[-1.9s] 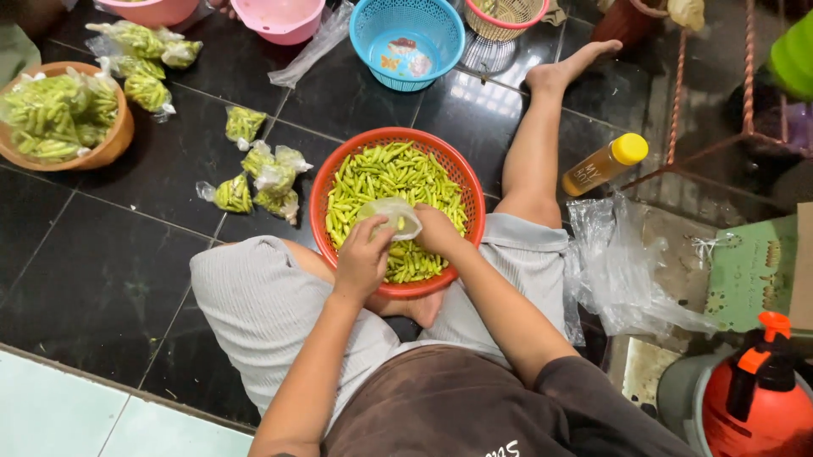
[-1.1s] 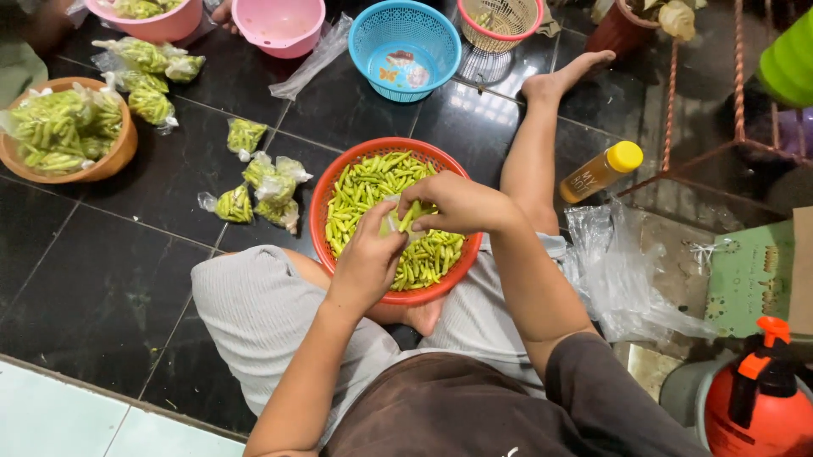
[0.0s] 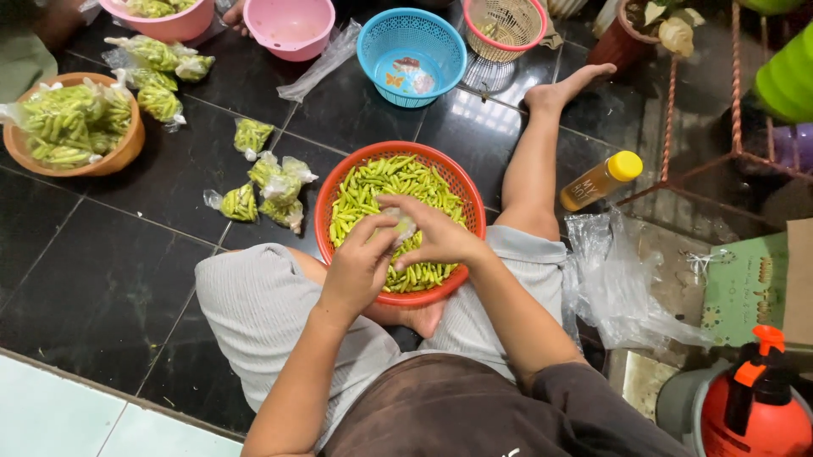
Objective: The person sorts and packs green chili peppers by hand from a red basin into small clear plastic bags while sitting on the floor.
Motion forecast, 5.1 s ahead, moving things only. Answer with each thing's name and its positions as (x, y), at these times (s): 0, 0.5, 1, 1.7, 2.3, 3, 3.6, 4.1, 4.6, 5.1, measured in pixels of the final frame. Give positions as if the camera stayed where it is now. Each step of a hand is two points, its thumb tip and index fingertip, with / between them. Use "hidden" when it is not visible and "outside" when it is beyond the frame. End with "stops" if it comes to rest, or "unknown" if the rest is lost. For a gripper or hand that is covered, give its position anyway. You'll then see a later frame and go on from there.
small clear plastic bag of green chilies: (403, 234) (410, 264) (413, 269) (426, 282) (441, 271) (423, 301) (394, 259) (353, 253) (407, 281) (415, 300)
left hand: (394, 243)/(400, 241) (427, 283)/(425, 279) (420, 271)/(417, 237) (417, 282)/(424, 281) (431, 297)/(438, 298) (415, 311)/(416, 305) (415, 289)/(419, 303) (363, 269)/(376, 278) (397, 296)/(398, 292) (402, 287)/(402, 284)
right hand: (390, 272)/(379, 196) (409, 232)/(405, 220) (423, 249)/(397, 241) (434, 265)/(416, 259) (456, 234)/(443, 226) (417, 308)/(417, 269) (421, 285)/(419, 278) (404, 306)/(408, 307) (404, 294)/(411, 286) (409, 280)/(409, 276)

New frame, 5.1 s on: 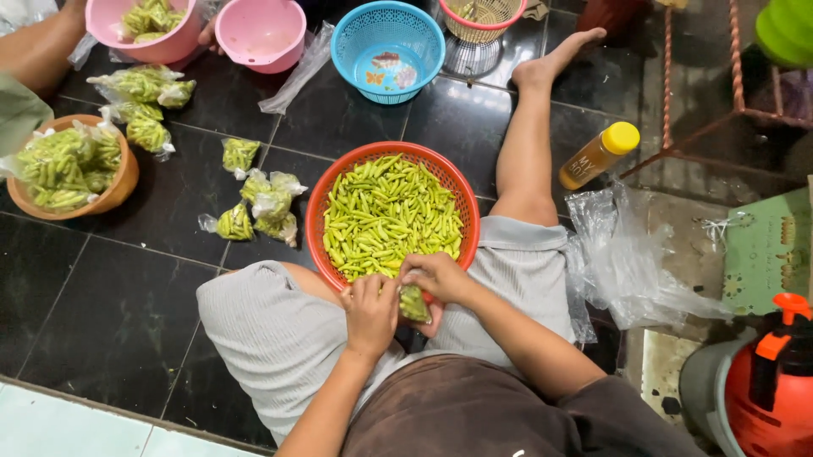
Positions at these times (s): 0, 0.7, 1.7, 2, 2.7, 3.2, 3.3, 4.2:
small clear plastic bag of green chilies: (412, 302) (399, 283) (391, 292) (394, 291) (392, 285) (391, 288) stops
left hand: (397, 290)/(397, 287) (394, 296)/(399, 288) (383, 284)/(389, 277) (384, 284)/(392, 276) (384, 275)/(378, 264) (382, 275)/(381, 272) (379, 275)/(379, 272) (392, 282)/(391, 283)
right hand: (404, 282)/(403, 279) (399, 272)/(392, 275) (389, 287)/(385, 271) (388, 283)/(381, 270) (389, 276)/(386, 262) (390, 275)/(397, 255) stops

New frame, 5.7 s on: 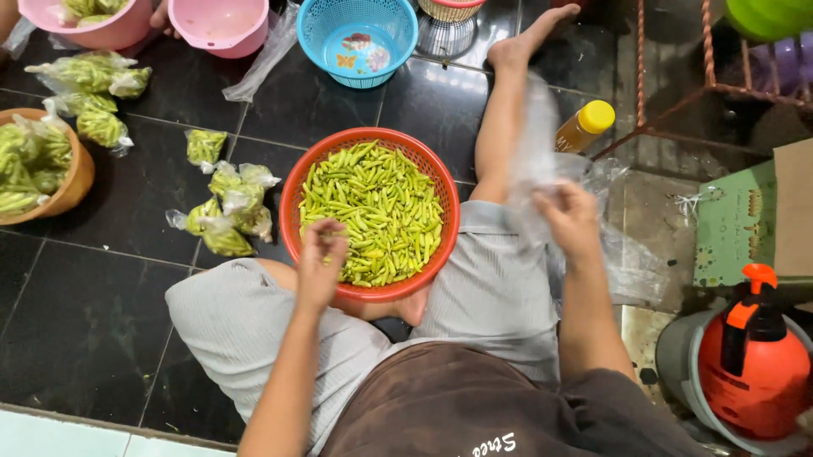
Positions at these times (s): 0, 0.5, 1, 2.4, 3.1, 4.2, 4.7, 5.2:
small clear plastic bag: (531, 203) (360, 241) (357, 253) (353, 245) (383, 251) (369, 251) (373, 256) (401, 280)
long narrow clear plastic bag: (533, 140) (395, 167) (414, 165) stops
left hand: (345, 240)/(333, 220) (363, 250)/(361, 243) (329, 246)/(338, 247) (374, 267)/(381, 266) (383, 270)/(376, 278) (360, 257)/(355, 247) (391, 272)/(382, 281) (408, 299)/(395, 292)
right hand: (534, 197)/(539, 190) (419, 198)/(423, 182) (404, 279)/(394, 219) (388, 250)/(391, 239) (382, 272)/(383, 257) (380, 265)/(380, 242) (390, 262)/(393, 260) (419, 287)/(403, 278)

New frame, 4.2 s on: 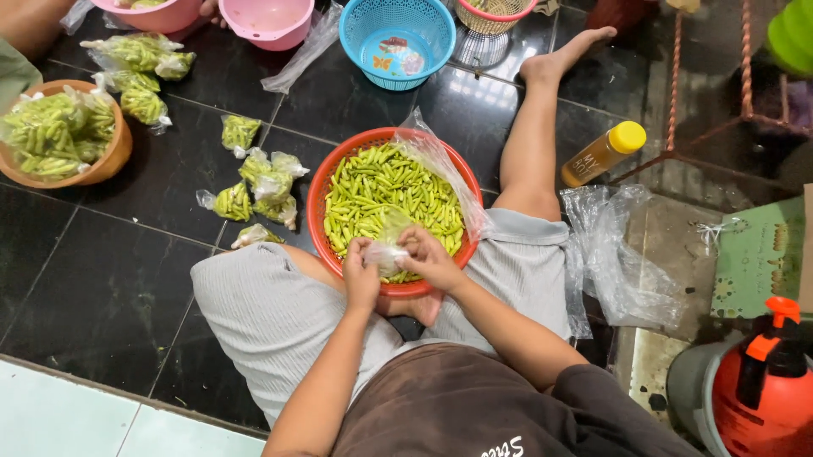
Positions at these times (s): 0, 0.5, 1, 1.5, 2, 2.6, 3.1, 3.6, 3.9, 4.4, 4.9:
small clear plastic bag: (387, 248) (391, 252) (417, 279) (396, 254) (347, 229) (350, 226) (349, 225) (362, 227) (375, 230) (378, 228) (371, 223)
long narrow clear plastic bag: (441, 168) (441, 168) (441, 168) (435, 155) (503, 134) (479, 131) stops
left hand: (378, 253)/(374, 243) (408, 270)/(398, 278) (423, 298)/(410, 290) (391, 279)/(396, 275) (360, 252)/(351, 239) (351, 251)/(353, 242) (354, 243)/(353, 241) (369, 250)/(369, 242) (375, 247)/(380, 244) (373, 250)/(379, 240) (374, 244)/(376, 236)
right hand: (397, 262)/(400, 240) (407, 260)/(410, 258) (434, 287)/(419, 277) (439, 223)/(445, 219) (496, 193)/(511, 150) (357, 184)/(360, 152) (389, 216)/(393, 200) (420, 179)/(411, 186) (424, 178)/(412, 182) (411, 233)/(404, 211) (388, 235)/(396, 212)

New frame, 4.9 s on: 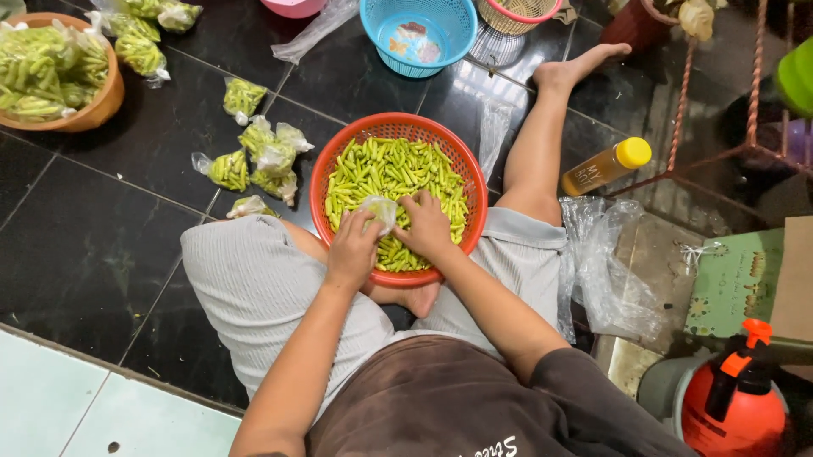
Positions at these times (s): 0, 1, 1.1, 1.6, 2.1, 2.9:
small clear plastic bag: (377, 213) (383, 223) (384, 223) (386, 226) (385, 225) (396, 227)
handful of green chilies: hidden (428, 201) (430, 201) (404, 197) (396, 207) (403, 215)
left hand: (378, 234)/(381, 227) (389, 241)/(381, 234) (389, 241)/(382, 234) (389, 244)/(386, 240) (393, 243)/(387, 239) (411, 243)/(405, 239)
right hand: (391, 227)/(400, 204) (436, 175)/(424, 171) (439, 174)/(425, 171) (418, 164)/(405, 169) (388, 195)/(394, 164) (416, 186)/(397, 184)

